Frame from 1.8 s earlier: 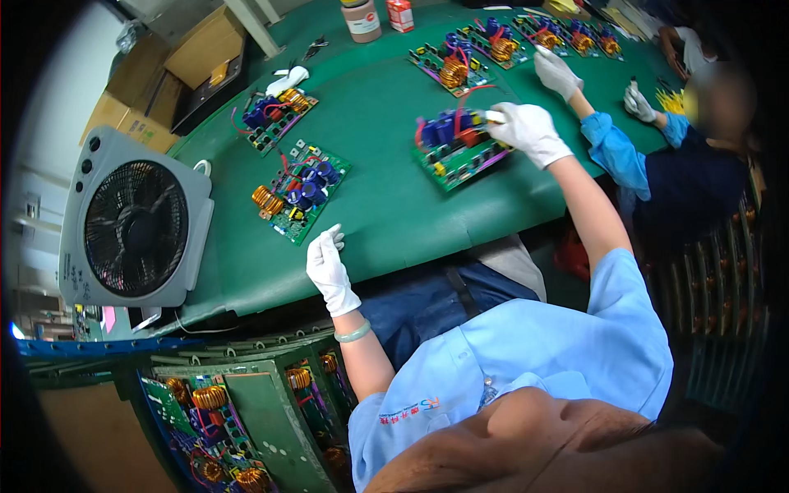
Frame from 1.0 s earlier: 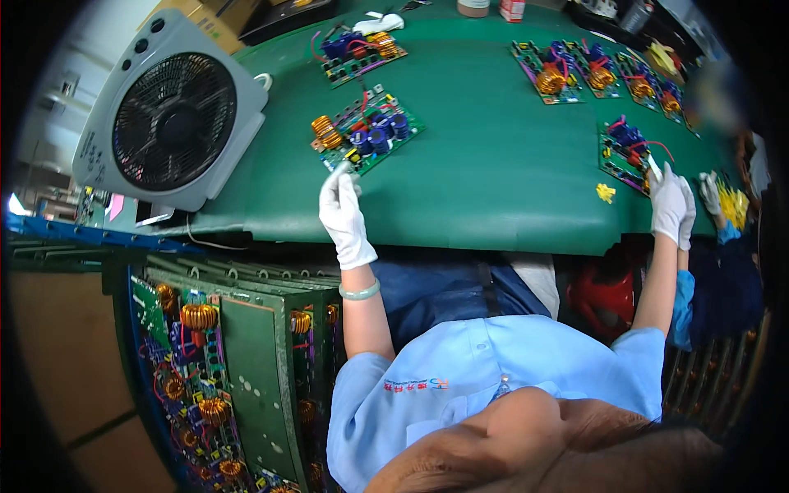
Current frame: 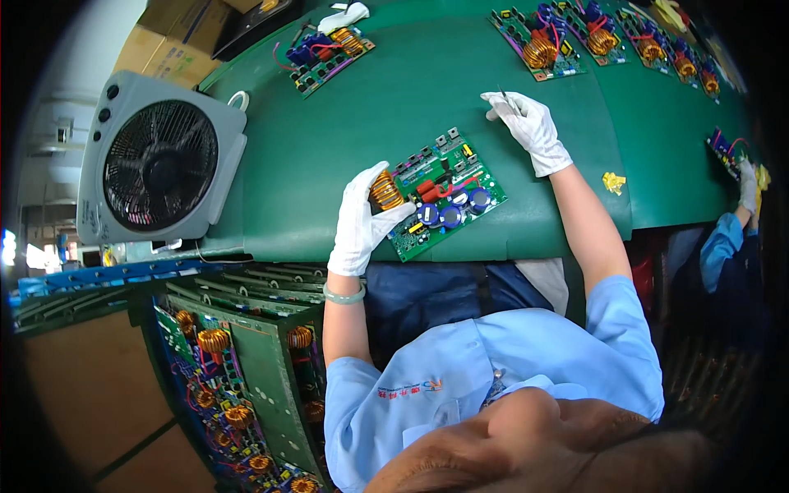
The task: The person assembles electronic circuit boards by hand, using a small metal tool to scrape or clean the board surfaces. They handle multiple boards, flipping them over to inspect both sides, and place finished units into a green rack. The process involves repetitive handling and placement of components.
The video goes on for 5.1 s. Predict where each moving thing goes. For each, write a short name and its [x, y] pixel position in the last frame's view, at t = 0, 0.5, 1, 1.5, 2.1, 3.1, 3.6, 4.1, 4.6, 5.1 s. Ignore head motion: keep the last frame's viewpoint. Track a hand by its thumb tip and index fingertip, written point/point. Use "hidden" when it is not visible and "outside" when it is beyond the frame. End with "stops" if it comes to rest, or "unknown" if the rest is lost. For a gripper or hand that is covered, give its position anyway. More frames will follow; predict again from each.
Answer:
green circuit board with copper coil and blue capacitors: [436, 195] [436, 195] [435, 194] [443, 191] [441, 192] [441, 197] [406, 159] [414, 156] [411, 154] [408, 152]
small flat metal scraper blade: [510, 104] [487, 108] [483, 113] [479, 105] [481, 104] [472, 104] [510, 107] [522, 109] [505, 115] [471, 151]
left hand: [409, 208]/[382, 169] [399, 207]/[374, 175] [398, 207]/[377, 169] [402, 218]/[381, 185] [399, 226]/[392, 203] [399, 217]/[382, 183] [367, 185]/[373, 162] [395, 185]/[402, 166] [381, 179]/[390, 165] [369, 176]/[385, 163]
right hand: [491, 102]/[487, 98] [482, 115]/[486, 116] [480, 122]/[484, 117] [482, 115]/[487, 111] [483, 115]/[489, 111] [480, 117]/[484, 111] [488, 121]/[468, 120] [495, 136]/[483, 122] [485, 131]/[477, 122] [485, 150]/[464, 135]

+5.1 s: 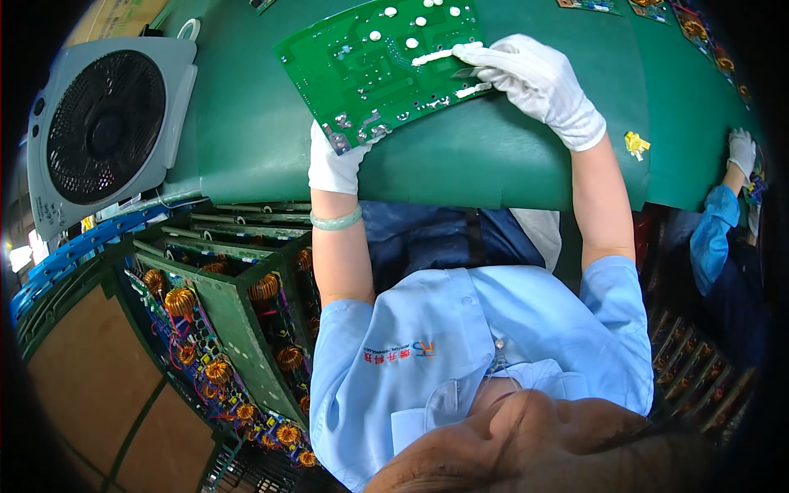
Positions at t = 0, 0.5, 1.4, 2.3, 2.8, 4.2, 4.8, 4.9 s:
small flat metal scraper blade: [470, 73] [459, 87] [461, 78] [655, 159] [641, 152] [505, 19] [526, 32] [526, 33]
left hand: [336, 97]/[357, 81] [330, 98]/[353, 85] [353, 103]/[361, 86] [339, 87]/[360, 78] [336, 85]/[360, 77] [336, 95]/[360, 81] [327, 96]/[371, 89] [325, 95]/[371, 86]
right hand: [488, 73]/[462, 52] [484, 85]/[465, 66] [486, 75]/[467, 59] [654, 160]/[660, 151] [644, 171]/[646, 157] [479, 28]/[479, 21] [488, 37]/[484, 27] [489, 39]/[485, 29]

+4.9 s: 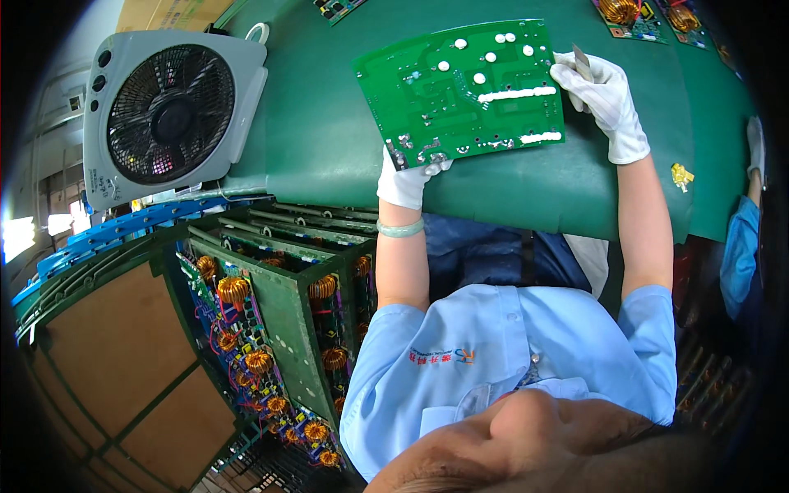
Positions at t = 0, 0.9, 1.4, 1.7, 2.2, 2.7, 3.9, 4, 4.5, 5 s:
green circuit board with copper coil and blue capacitors: [462, 91] [457, 100] [456, 100] [456, 101] [457, 99] [441, 90] [466, 104] [466, 110] [486, 113] [484, 109]
small flat metal scraper blade: [582, 64] [583, 77] [580, 78] [581, 81] [583, 79] [539, 60] [546, 86] [543, 93] [550, 97] [559, 81]
left hand: [396, 111]/[439, 106] [394, 112]/[426, 104] [395, 113]/[422, 103] [397, 113]/[420, 102] [402, 111]/[422, 100] [383, 104]/[398, 90] [469, 143]/[462, 129] [413, 140]/[389, 126] [480, 126]/[438, 61] [442, 80]/[437, 62]
right hand: [549, 69]/[545, 58] [547, 86]/[542, 76] [548, 87]/[546, 86] [548, 89]/[547, 89] [547, 89]/[541, 83] [523, 71]/[515, 66] [531, 114]/[514, 71] [523, 132]/[505, 67] [529, 141]/[520, 84] [527, 121]/[511, 63]

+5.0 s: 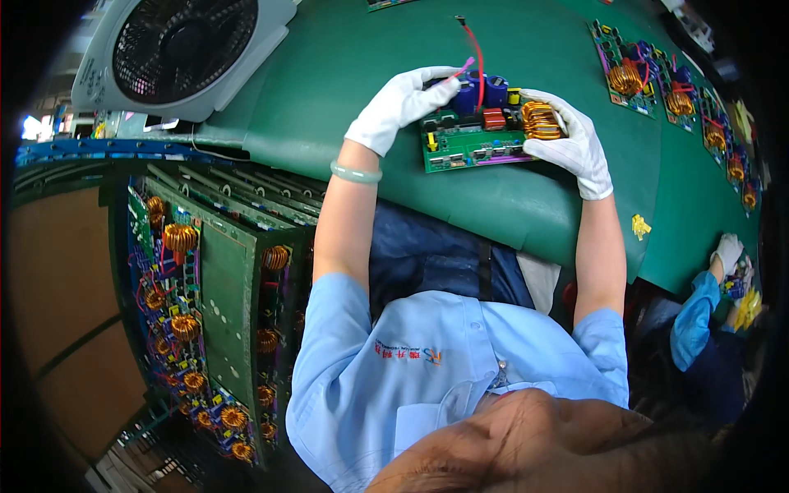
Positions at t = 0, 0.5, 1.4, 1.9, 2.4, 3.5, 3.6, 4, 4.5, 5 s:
green circuit board with copper coil and blue capacitors: [487, 127] [488, 119] [509, 108] [509, 110] [527, 123] [553, 118] [552, 116] [545, 119] [539, 121] [538, 120]
left hand: [460, 91]/[455, 76] [460, 114]/[451, 69] [390, 146]/[412, 168] [545, 252]/[555, 195] [466, 237]/[485, 222] [466, 195]/[445, 137] [476, 169]/[453, 106] [512, 175]/[490, 94] [509, 174]/[491, 96] [498, 172]/[473, 89]
right hand: [523, 146]/[525, 96] [529, 126]/[525, 88] [544, 107]/[545, 76] [548, 109]/[546, 79] [574, 121]/[567, 88] [606, 117]/[598, 88] [605, 120]/[594, 91] [591, 125]/[584, 92] [579, 123]/[578, 92] [577, 120]/[576, 92]

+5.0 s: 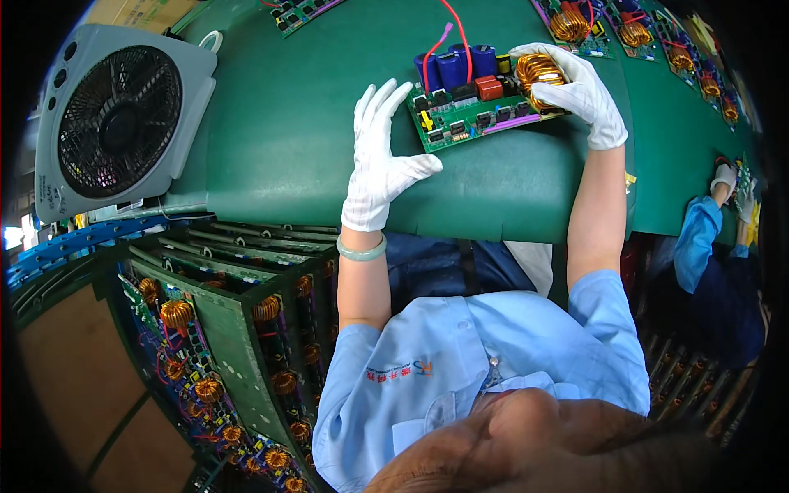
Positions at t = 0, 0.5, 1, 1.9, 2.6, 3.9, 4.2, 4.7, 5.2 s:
green circuit board with copper coil and blue capacitors: [482, 100] [483, 101] [469, 113] [483, 103] [476, 106] [469, 111] [465, 107] [464, 109] [468, 115]
left hand: [452, 169]/[404, 88] [453, 167]/[413, 96] [455, 175]/[410, 100] [495, 135]/[453, 58] [466, 168]/[450, 72] [416, 114]/[427, 81] [426, 152]/[423, 133] [434, 163]/[440, 151] [444, 170]/[455, 158]
right hand: [525, 88]/[517, 56] [523, 90]/[515, 58] [517, 139]/[497, 88] [512, 140]/[493, 93] [513, 138]/[494, 94] [516, 143]/[495, 94] [514, 141]/[495, 94] [515, 141]/[493, 92] [522, 146]/[493, 91]

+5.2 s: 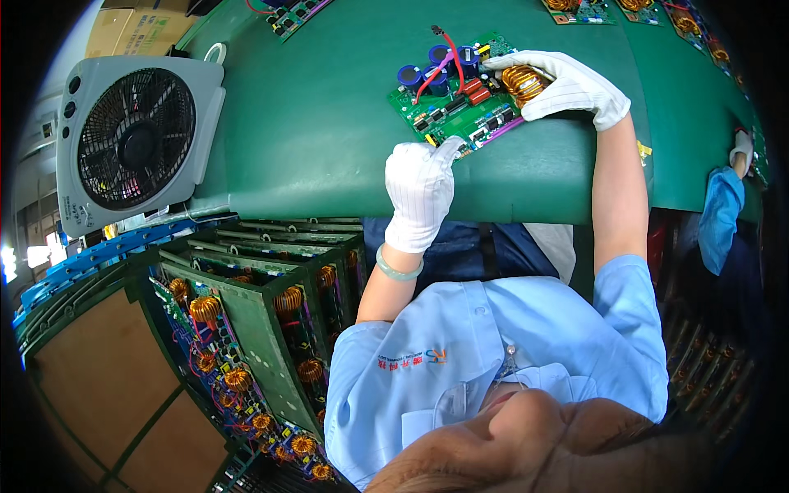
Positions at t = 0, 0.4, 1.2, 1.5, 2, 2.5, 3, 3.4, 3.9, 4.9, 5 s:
green circuit board with copper coil and blue capacitors: [466, 96] [465, 96] [477, 85] [478, 85] [449, 69] [443, 79] [422, 154] [425, 139] [423, 138] [432, 149] [431, 146]
small flat metal scraper blade: hidden hidden [542, 16] [531, 17] [526, 22] [518, 27] [486, 70] [464, 67] [476, 56] [489, 43] [491, 43]
left hand: [449, 154]/[458, 141] [457, 149]/[456, 143] [461, 106]/[439, 56] [478, 139]/[452, 57] [452, 101]/[423, 77] [420, 82]/[387, 57] [392, 117]/[390, 92] [384, 104]/[387, 88] [386, 104]/[391, 87] [390, 116]/[388, 93] [390, 112]/[388, 90]
right hand: [522, 122]/[489, 69] [522, 116]/[489, 68] [528, 22]/[531, 13] [523, 25]/[526, 15] [516, 32]/[517, 23] [508, 38]/[523, 38] [480, 99]/[492, 99] [469, 101]/[480, 98] [469, 64]/[480, 83] [476, 56]/[479, 65] [476, 56]/[483, 68]

